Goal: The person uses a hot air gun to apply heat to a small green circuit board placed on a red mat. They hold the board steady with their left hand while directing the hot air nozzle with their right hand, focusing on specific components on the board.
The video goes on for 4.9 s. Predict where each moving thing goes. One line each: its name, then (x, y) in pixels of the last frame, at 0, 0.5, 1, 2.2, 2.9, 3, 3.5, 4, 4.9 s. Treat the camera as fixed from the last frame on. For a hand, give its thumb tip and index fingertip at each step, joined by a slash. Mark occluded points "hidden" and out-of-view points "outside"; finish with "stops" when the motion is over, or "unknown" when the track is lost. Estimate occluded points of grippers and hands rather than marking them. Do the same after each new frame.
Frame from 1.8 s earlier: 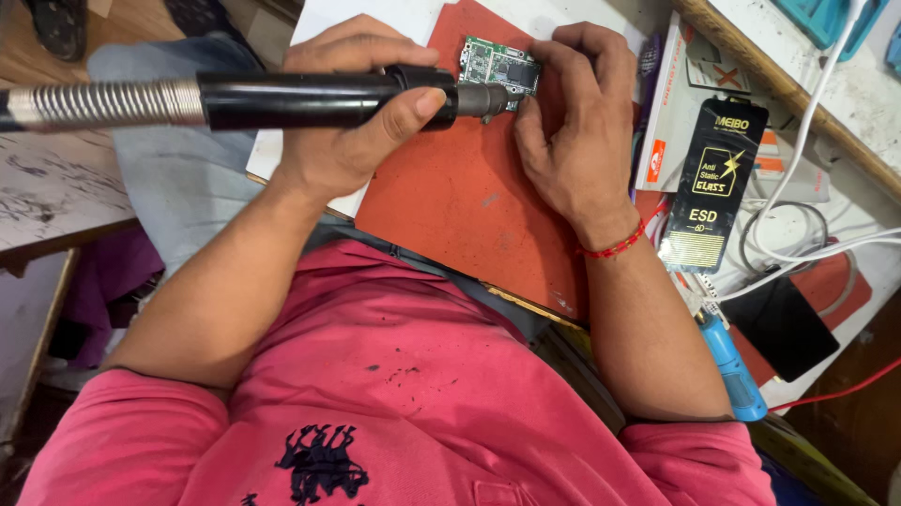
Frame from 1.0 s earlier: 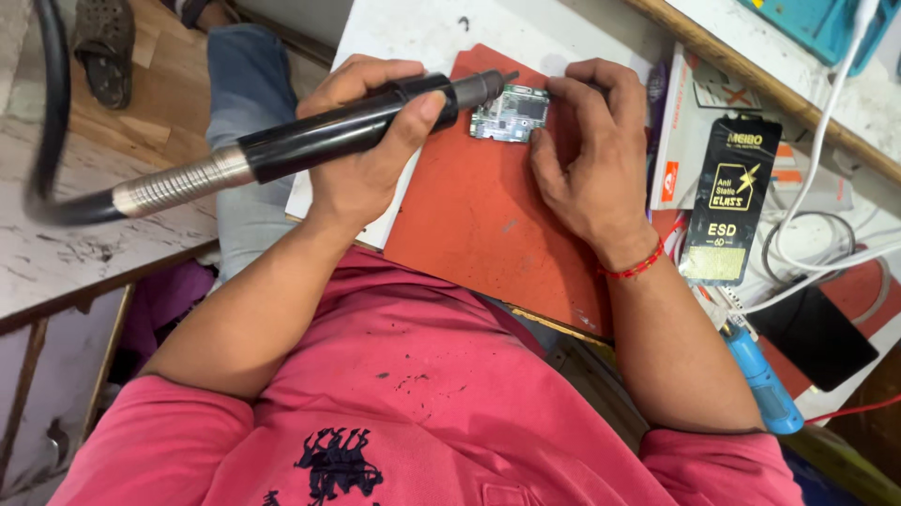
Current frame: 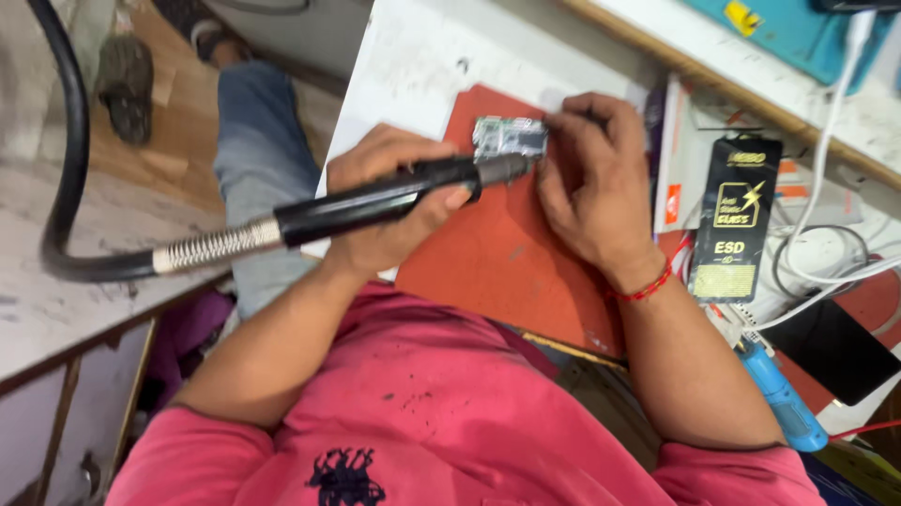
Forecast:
black hot air gun: (352, 208) (346, 202) (348, 188) (356, 195) (363, 206) (347, 194) (339, 185) (355, 196) (351, 189)
left hand: (462, 190)/(443, 150) (451, 177)/(436, 152) (439, 151)/(421, 121) (455, 184)/(437, 143) (467, 191)/(450, 146) (445, 165)/(424, 128) (443, 148)/(421, 116) (460, 175)/(442, 139) (460, 176)/(444, 137)

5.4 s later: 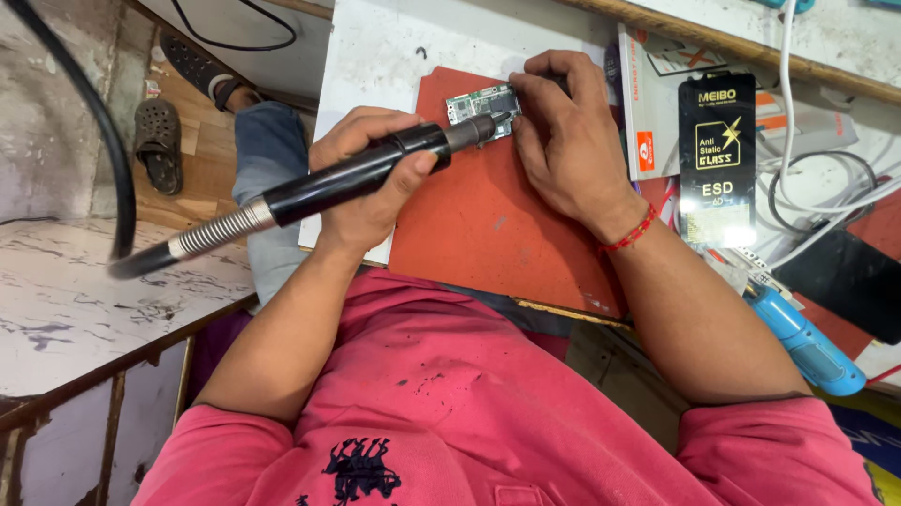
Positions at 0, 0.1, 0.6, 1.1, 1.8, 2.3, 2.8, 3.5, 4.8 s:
black hot air gun: (338, 183) (327, 173) (332, 169) (335, 174) (318, 168) (334, 170) (347, 183) (346, 181) (335, 185)
left hand: (434, 154)/(417, 122) (421, 143)/(400, 114) (419, 141)/(402, 110) (431, 145)/(411, 118) (412, 134)/(398, 106) (432, 145)/(409, 113) (449, 168)/(426, 124) (446, 161)/(425, 118) (438, 168)/(417, 125)

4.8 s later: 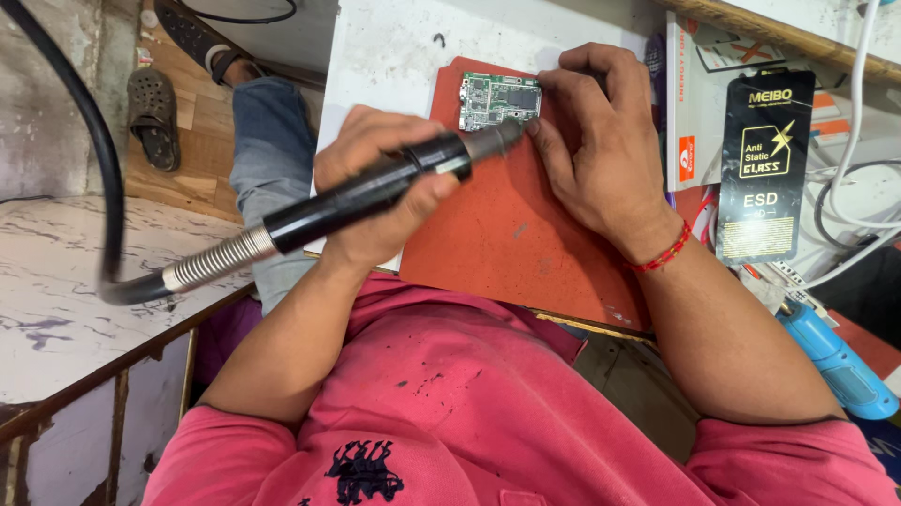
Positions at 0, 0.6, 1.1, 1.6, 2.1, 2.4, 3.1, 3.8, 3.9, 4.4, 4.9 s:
black hot air gun: (345, 204) (336, 184) (346, 197) (351, 202) (359, 199) (360, 189) (345, 187) (355, 195) (345, 182) (338, 185) (335, 175)
left hand: (457, 187)/(435, 138) (438, 147)/(411, 108) (459, 176)/(435, 130) (462, 177)/(438, 131) (463, 175)/(438, 127) (468, 171)/(446, 128) (448, 158)/(434, 129) (459, 164)/(442, 132) (438, 139)/(419, 114) (434, 146)/(419, 122) (430, 136)/(413, 109)

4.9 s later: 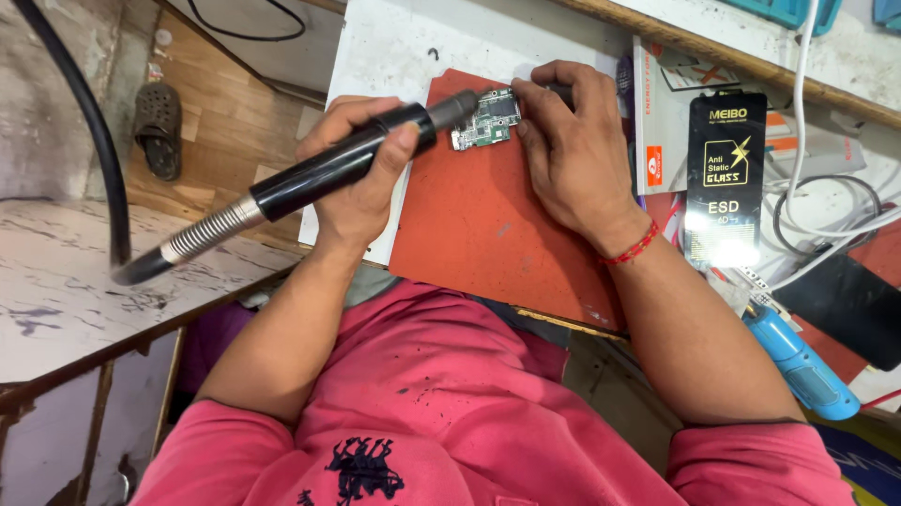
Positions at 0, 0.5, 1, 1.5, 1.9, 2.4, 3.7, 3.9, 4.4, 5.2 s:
black hot air gun: (324, 171) (330, 175) (316, 180) (326, 182) (306, 175) (313, 177) (341, 193) (321, 175) (328, 176) (349, 194)
left hand: (408, 136)/(396, 115) (423, 153)/(415, 133) (411, 155)/(396, 122) (413, 163)/(397, 125) (388, 135)/(369, 106) (400, 134)/(379, 106) (443, 185)/(422, 138) (413, 147)/(390, 109) (419, 155)/(399, 113) (445, 172)/(419, 124)

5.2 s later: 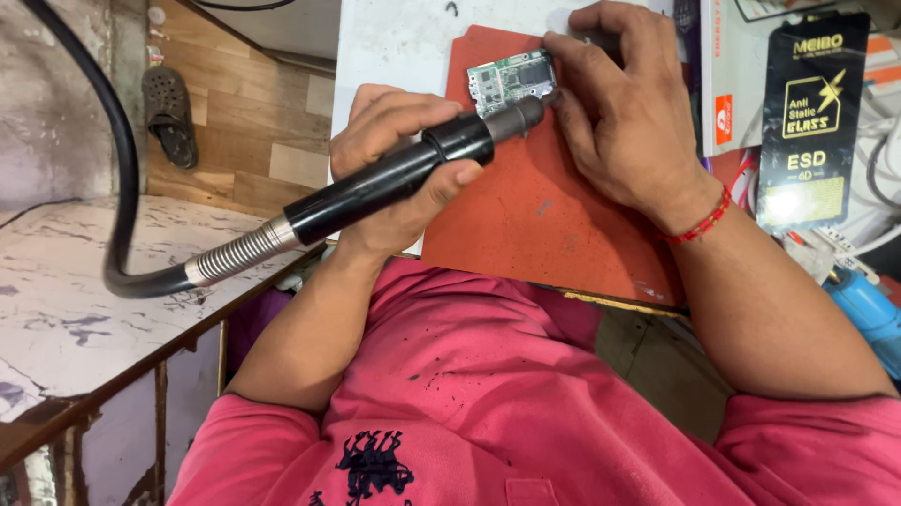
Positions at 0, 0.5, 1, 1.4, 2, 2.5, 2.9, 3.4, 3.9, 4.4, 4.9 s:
black hot air gun: (366, 190) (350, 185) (366, 188) (359, 171) (367, 180) (354, 175) (369, 188) (362, 188) (363, 186) (359, 178) (345, 169)
left hand: (473, 159)/(440, 102) (457, 150)/(428, 96) (468, 162)/(443, 103) (463, 146)/(435, 94) (468, 151)/(439, 99) (450, 138)/(424, 93) (483, 173)/(460, 118) (476, 167)/(447, 110) (475, 164)/(447, 108) (464, 145)/(432, 94) (441, 134)/(414, 88)

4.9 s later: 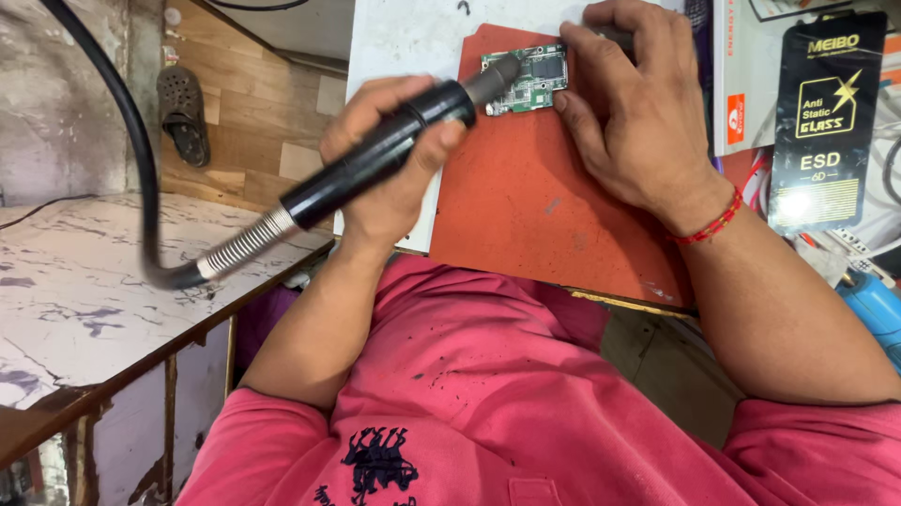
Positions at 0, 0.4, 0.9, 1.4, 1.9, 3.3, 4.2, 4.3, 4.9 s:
black hot air gun: (355, 169) (366, 185) (364, 172) (356, 165) (347, 163) (361, 168) (358, 169) (369, 185) (354, 164)
left hand: (450, 135)/(424, 89) (473, 153)/(441, 110) (454, 140)/(429, 92) (446, 118)/(414, 77) (439, 118)/(409, 73) (457, 136)/(430, 91) (451, 130)/(422, 87) (477, 156)/(448, 103) (447, 122)/(418, 80)
right hand: (568, 99)/(572, 37) (572, 93)/(579, 43) (568, 104)/(570, 53) (570, 105)/(573, 56) (569, 101)/(574, 53) (576, 91)/(583, 43) stops

